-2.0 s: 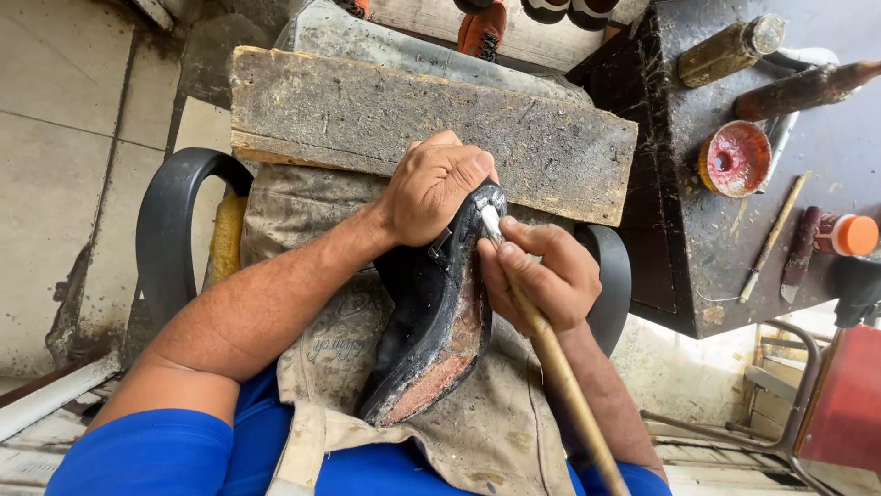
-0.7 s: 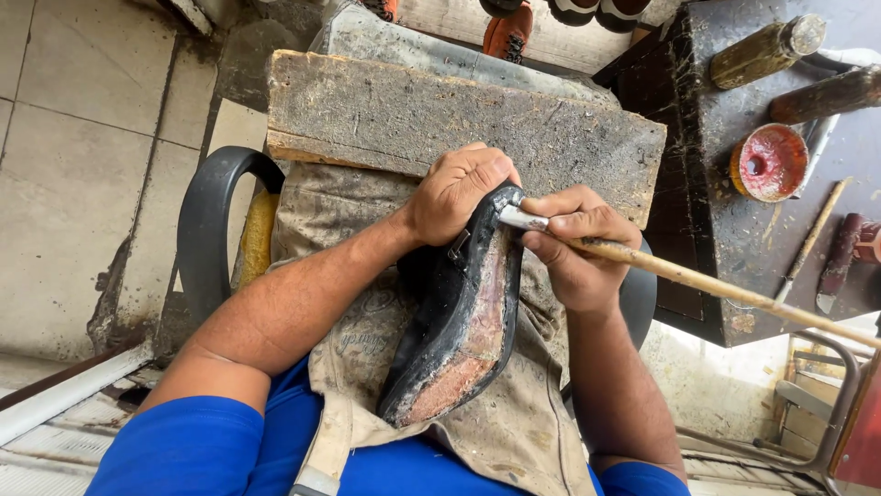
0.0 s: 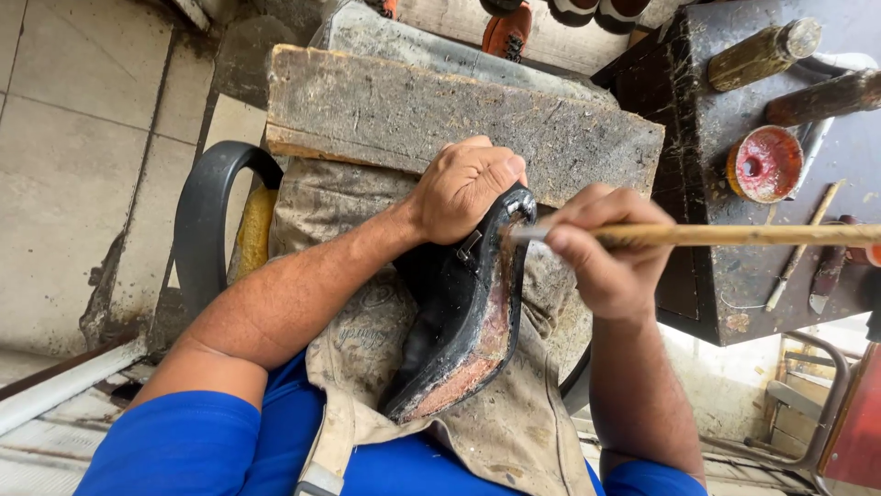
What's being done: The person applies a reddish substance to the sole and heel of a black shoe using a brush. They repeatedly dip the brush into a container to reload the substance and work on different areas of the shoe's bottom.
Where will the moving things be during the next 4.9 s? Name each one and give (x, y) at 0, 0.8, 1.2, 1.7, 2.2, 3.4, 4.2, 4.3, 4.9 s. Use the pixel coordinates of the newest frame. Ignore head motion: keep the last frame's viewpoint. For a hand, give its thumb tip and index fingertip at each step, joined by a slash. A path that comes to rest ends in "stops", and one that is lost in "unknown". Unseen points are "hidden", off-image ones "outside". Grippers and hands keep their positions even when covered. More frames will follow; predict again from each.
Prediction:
black shoe with exposed sole: (461, 309) (462, 303) (461, 312) (462, 310) (458, 317) (487, 322) stops
long wooden-handled brush: (702, 236) (694, 321) (713, 272) (699, 289) outside (741, 291) (715, 330) (716, 289) (738, 288)
left hand: (528, 156)/(513, 193) (519, 157)/(502, 194) (518, 165)/(491, 200) (518, 167)/(505, 199) (451, 255)/(516, 199) (488, 270)/(553, 211) stops
right hand: (550, 229)/(573, 225) (541, 234)/(566, 239) (543, 230)/(563, 232) (541, 282)/(568, 286) (787, 181)/(794, 174) (595, 266)/(627, 250) (562, 306)/(586, 303) (569, 284)/(605, 276) (593, 256)/(625, 249)

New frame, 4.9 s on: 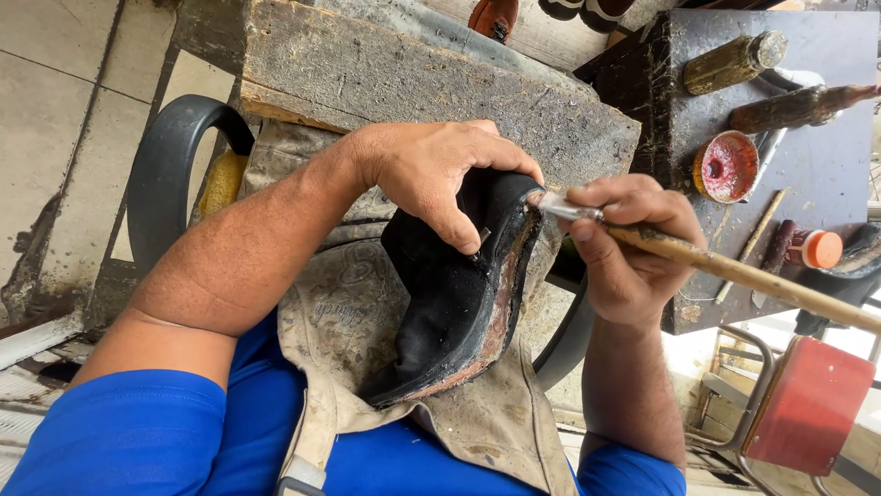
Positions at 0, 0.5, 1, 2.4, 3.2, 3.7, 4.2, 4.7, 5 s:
long wooden-handled brush: (709, 262) (697, 272) (696, 278) (664, 276) (669, 289) (713, 255) (699, 261) (687, 266) (705, 245)
right hand: (576, 229)/(607, 224) (560, 260)/(577, 256) (554, 248)/(579, 249) (549, 292)/(559, 288) (543, 272)/(570, 269) (579, 220)/(609, 222) (555, 241)/(575, 244) (547, 245)/(562, 253) (571, 236)/(599, 231)

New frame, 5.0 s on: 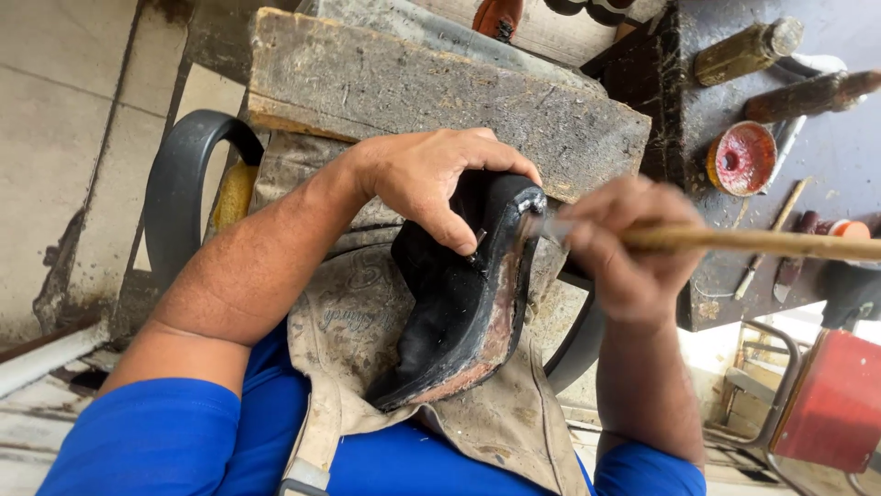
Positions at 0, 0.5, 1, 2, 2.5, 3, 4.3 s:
black shoe with exposed sole: (468, 295) (468, 293) (433, 247) (458, 227) (458, 233) (461, 238) (460, 241)
long wooden-handled brush: (709, 238) (708, 217) outside (779, 211) (635, 254) (627, 194) (629, 216)
left hand: (470, 250)/(536, 186) (471, 248)/(534, 187) (478, 79)/(490, 139) (484, 67)/(498, 122) (497, 74)/(461, 117) (509, 84)/(474, 131) (514, 92)/(473, 131)
right hand: (571, 233)/(600, 228) (570, 216)/(598, 212) (799, 189)/(804, 177) (813, 199)/(800, 222) (502, 255)/(522, 238) (515, 204)/(535, 197) (514, 214)/(537, 208)

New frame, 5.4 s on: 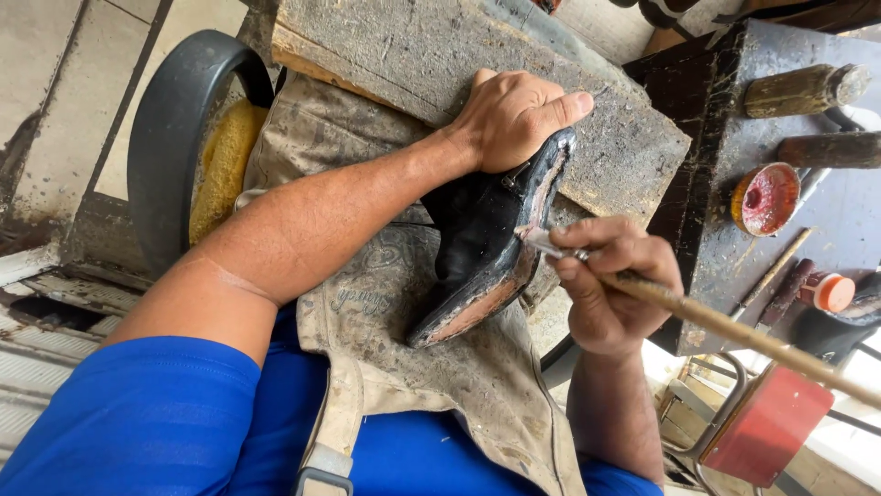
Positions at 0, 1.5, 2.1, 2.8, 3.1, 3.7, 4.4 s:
black shoe with exposed sole: (491, 241) (490, 246) (486, 244) (447, 231) (437, 253) stops
long wooden-handled brush: (702, 316) (761, 211) (723, 190) outside outside (880, 284) (647, 317)
left hand: (588, 97)/(530, 125) (583, 87)/(551, 138) (575, 95)/(524, 133) (541, 54)/(530, 113) (527, 85)/(518, 126) (519, 84)/(513, 117) (474, 86)/(431, 129)
right hand: (561, 267)/(588, 275) (610, 158)/(637, 173) (575, 219)/(608, 216) (825, 234)/(840, 231) (783, 201)/(795, 199) (820, 213)/(820, 220) (518, 313)/(547, 292)

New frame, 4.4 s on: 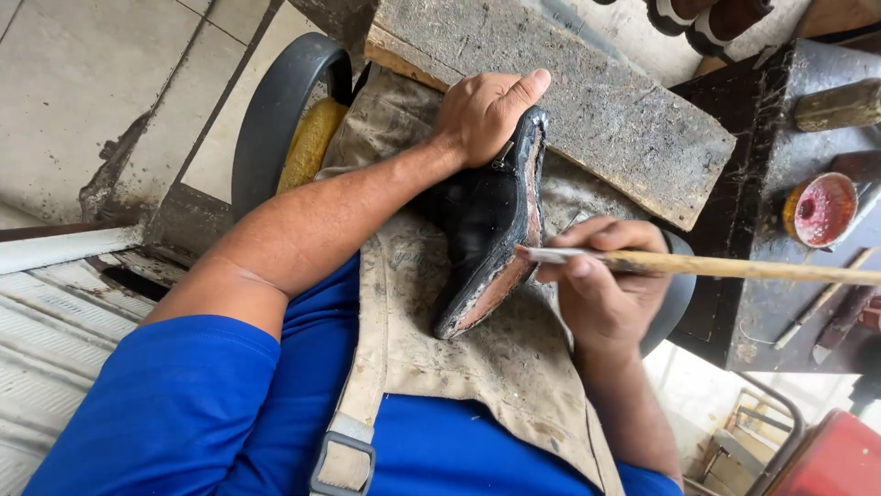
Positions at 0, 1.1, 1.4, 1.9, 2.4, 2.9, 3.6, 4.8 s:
long wooden-handled brush: (702, 266) (682, 262) (679, 257) (684, 300) (686, 233) (704, 210) (662, 328) (708, 220)
left hand: (543, 74)/(498, 115) (527, 76)/(485, 122) (530, 79)/(484, 123) (532, 75)/(488, 121) (545, 75)/(504, 123) (572, 77)/(514, 117) (554, 77)/(502, 119) (574, 77)/(517, 120)
right hand: (576, 264)/(604, 247) (555, 254)/(591, 245) (557, 249)/(600, 230) (549, 271)/(574, 272) (575, 234)/(596, 219) (580, 219)/(606, 208) (539, 300)/(559, 296) (573, 214)/(600, 211)

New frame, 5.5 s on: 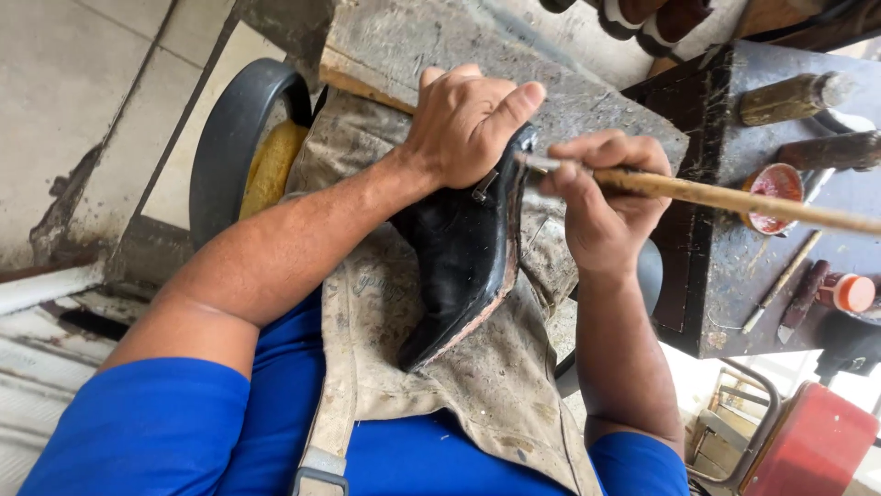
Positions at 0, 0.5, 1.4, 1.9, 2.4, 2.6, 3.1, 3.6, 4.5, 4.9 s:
black shoe with exposed sole: (468, 254) (472, 255) (473, 251) (475, 239) (476, 238) (485, 204) (480, 149) (482, 161) (497, 136) (542, 114)
long wooden-handled brush: (702, 193) (727, 202) (686, 190) (681, 290) (696, 333) (733, 356) (765, 295) (746, 238) outside outside
left hand: (536, 90)/(488, 135) (550, 95)/(496, 138) (539, 88)/(490, 135) (459, 188)/(473, 177) (457, 268)/(480, 186) (490, 222)/(505, 155) (485, 153)/(490, 105) (515, 226)/(487, 113) (518, 208)/(501, 65) (561, 182)/(569, 47)
right hand: (566, 169)/(594, 166) (579, 184)/(595, 189) (561, 214)/(579, 208) (551, 270)/(577, 267) (541, 234)/(573, 245) (564, 199)/(592, 214) (568, 158)/(589, 173) (565, 112)/(582, 121) (825, 224)/(839, 213) (792, 201)/(801, 202)

